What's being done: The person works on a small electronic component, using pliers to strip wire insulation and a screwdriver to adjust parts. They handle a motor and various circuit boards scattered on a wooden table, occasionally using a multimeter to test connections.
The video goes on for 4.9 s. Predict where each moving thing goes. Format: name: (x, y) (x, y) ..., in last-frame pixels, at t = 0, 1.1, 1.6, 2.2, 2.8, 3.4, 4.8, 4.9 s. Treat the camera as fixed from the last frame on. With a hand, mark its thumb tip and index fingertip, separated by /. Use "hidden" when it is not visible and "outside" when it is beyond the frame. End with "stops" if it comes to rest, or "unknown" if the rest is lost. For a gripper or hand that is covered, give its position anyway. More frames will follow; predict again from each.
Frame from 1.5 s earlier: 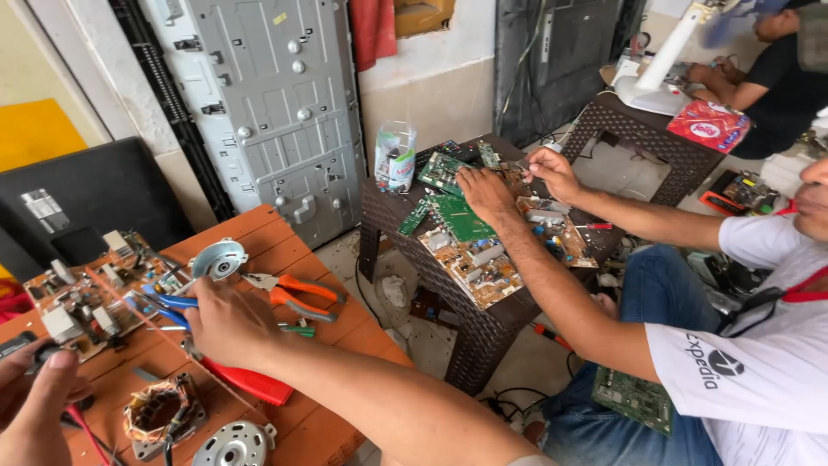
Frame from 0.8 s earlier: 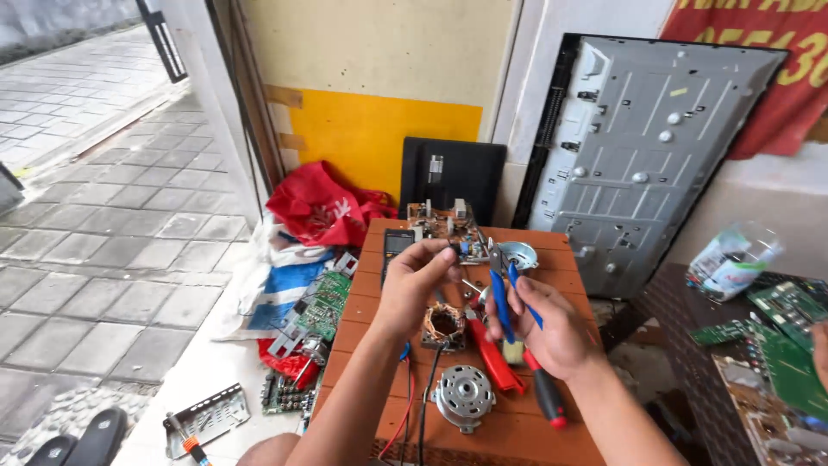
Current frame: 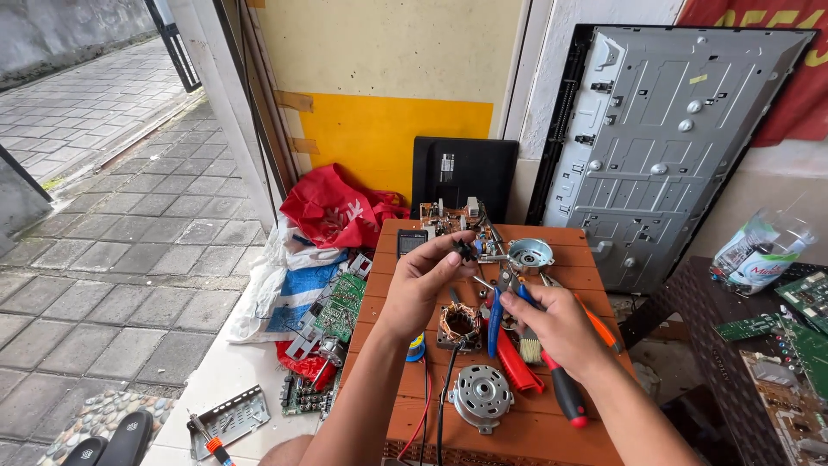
blue-handled cutting pliers: (506, 308) (539, 301) (528, 315) (506, 332) (535, 318) (543, 323) (516, 317) (516, 324)
small black electronic component: (463, 250) (486, 266) (483, 269) (479, 266) (480, 266) (482, 274) (462, 249) (462, 249)
left hand: (460, 256)/(470, 235) (484, 265)/(486, 258) (482, 271)/(483, 265) (476, 264)/(479, 261) (478, 268)/(482, 261) (475, 274)/(483, 271) (455, 252)/(461, 244) (454, 252)/(460, 241)
right hand: (497, 296)/(513, 327) (504, 295)/(510, 334) (500, 294)/(523, 333) (490, 295)/(495, 331) (493, 289)/(507, 331) (498, 300)/(520, 336) (517, 307)/(526, 299) (514, 311)/(509, 309)

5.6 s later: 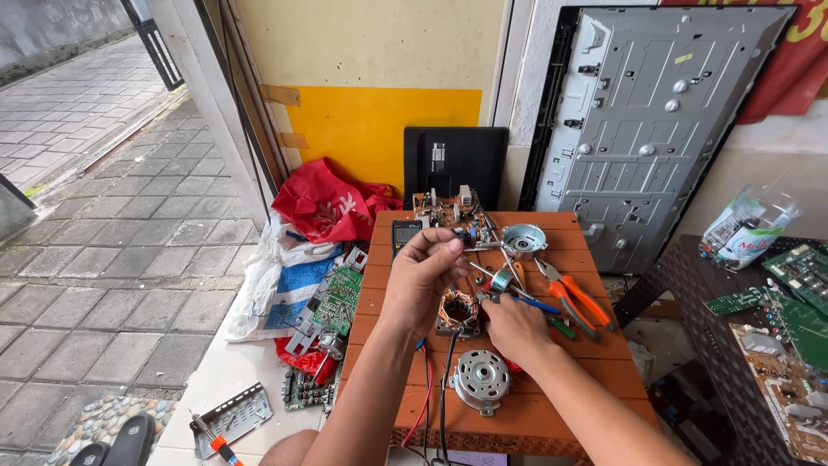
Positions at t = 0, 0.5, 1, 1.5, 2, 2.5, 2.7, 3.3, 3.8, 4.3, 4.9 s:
red-handled pliers: (505, 339) (518, 336) (513, 318) hidden hidden hidden hidden hidden hidden hidden hidden
small black electronic component: (464, 239) (470, 242) (469, 244) (494, 255) (509, 269) (507, 267) (494, 253) (504, 259) stops
left hand: (457, 245)/(455, 237) (466, 254)/(468, 232) (469, 255)/(471, 232) (496, 263)/(494, 245) (504, 266)/(508, 249) (505, 267)/(503, 258) (494, 256)/(489, 255) (512, 271)/(507, 247) stops
right hand: (492, 321)/(487, 310) (490, 311)/(494, 297) (512, 274)/(504, 270) (548, 261)/(541, 295) (529, 268)/(516, 282) (517, 269)/(518, 295) (531, 266)/(529, 288) (540, 269)/(526, 273) (534, 267)/(524, 269) stops

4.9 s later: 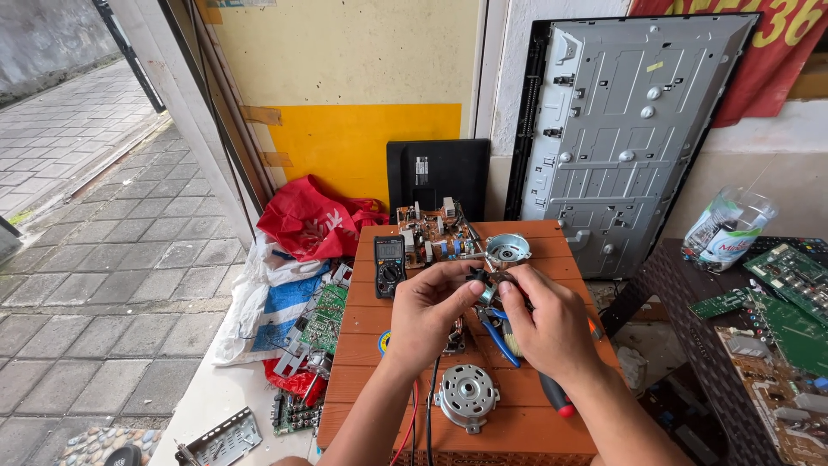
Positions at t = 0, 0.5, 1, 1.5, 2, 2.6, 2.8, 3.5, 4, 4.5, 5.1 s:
red-handled pliers: (511, 307) (509, 307) (518, 305) (514, 306) (514, 306) (514, 305) (513, 306) (503, 311) (511, 350) (527, 315) (518, 306)
right hand: (507, 282)/(501, 287) (501, 283)/(492, 292) (518, 277)/(506, 290) (511, 286)/(500, 279) (512, 285)/(502, 283) (511, 286)/(504, 294) (511, 287)/(502, 290) (494, 291)/(494, 304) (496, 283)/(480, 307) (517, 292)/(495, 272) (490, 293)/(488, 265)

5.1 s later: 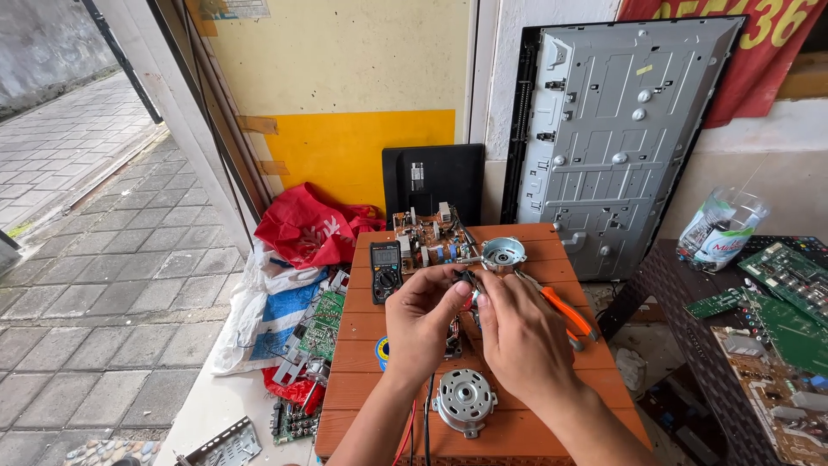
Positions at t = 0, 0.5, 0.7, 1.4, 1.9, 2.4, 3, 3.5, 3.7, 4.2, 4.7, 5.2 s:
red-handled pliers: (511, 311) (538, 320) (530, 314) (520, 318) (516, 317) (505, 313) (508, 310) (508, 311) (510, 312) (508, 311) (504, 313) (511, 312)
right hand: (482, 297)/(480, 270) (477, 296)/(478, 259) (495, 289)/(493, 255) (503, 291)/(493, 279) (504, 289)/(496, 278) (495, 291)/(485, 296) (500, 289)/(490, 288) (502, 289)/(490, 284) (504, 288)/(492, 283) (504, 288)/(497, 287) (497, 291)/(491, 289) (503, 288)/(496, 294)

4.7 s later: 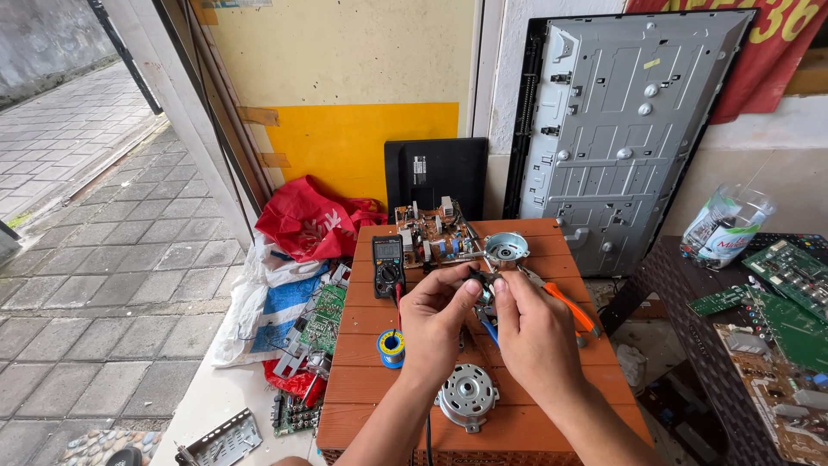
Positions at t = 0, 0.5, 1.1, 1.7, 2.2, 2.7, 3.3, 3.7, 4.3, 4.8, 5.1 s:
red-handled pliers: (507, 308) (514, 307) (517, 347) (523, 312) (534, 314) (537, 308) (533, 314) (543, 308) (524, 302) (551, 306) (551, 301)
right hand: (500, 286)/(494, 284) (507, 283)/(499, 290) (500, 282)/(496, 314) (523, 281)/(504, 286) (501, 297)/(491, 256) (498, 297)/(497, 252) (484, 294)/(486, 257) (490, 287)/(491, 246) (497, 293)/(497, 271) (491, 290)/(492, 268) (538, 280)/(526, 268)

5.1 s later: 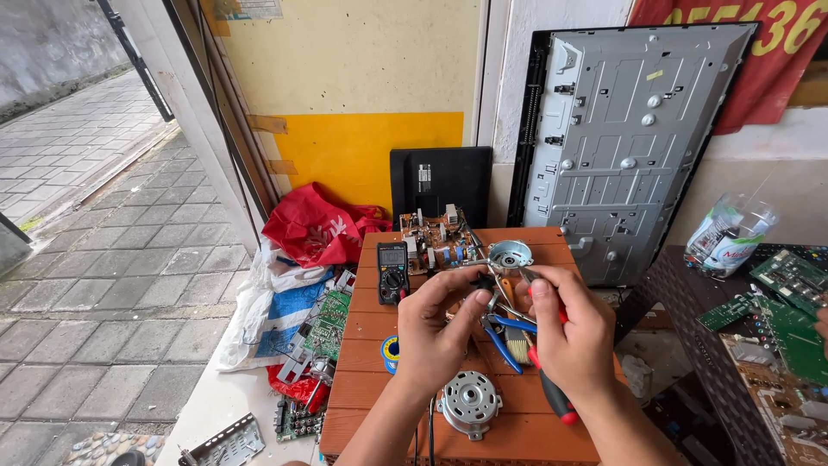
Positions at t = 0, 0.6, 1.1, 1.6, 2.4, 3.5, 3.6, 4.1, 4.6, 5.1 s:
red-handled pliers: (554, 307) (531, 313) (516, 314) (539, 330) (567, 307) (540, 317) (544, 317) (577, 344) (586, 344) (554, 306)
small black electronic component: (484, 282) (487, 286) (483, 291) (483, 289) (473, 281) (492, 297) (495, 299) (520, 302) (517, 297) (475, 223)
left hand: (485, 294)/(483, 271) (488, 297)/(485, 274) (483, 301)/(481, 285) (484, 297)/(485, 277) (475, 289)/(472, 275) (481, 289)/(494, 289) (484, 287)/(498, 291) (513, 296)/(530, 293) (502, 295)/(519, 296) (471, 224)/(467, 212)
right hand: (541, 285)/(529, 274) (518, 294)/(510, 285) (510, 294)/(508, 318) (534, 291)/(515, 282) (502, 288)/(500, 263) (504, 302)/(501, 289) (507, 300)/(504, 290) (538, 316)/(531, 300) (590, 292)/(579, 280) (554, 260)/(543, 256)

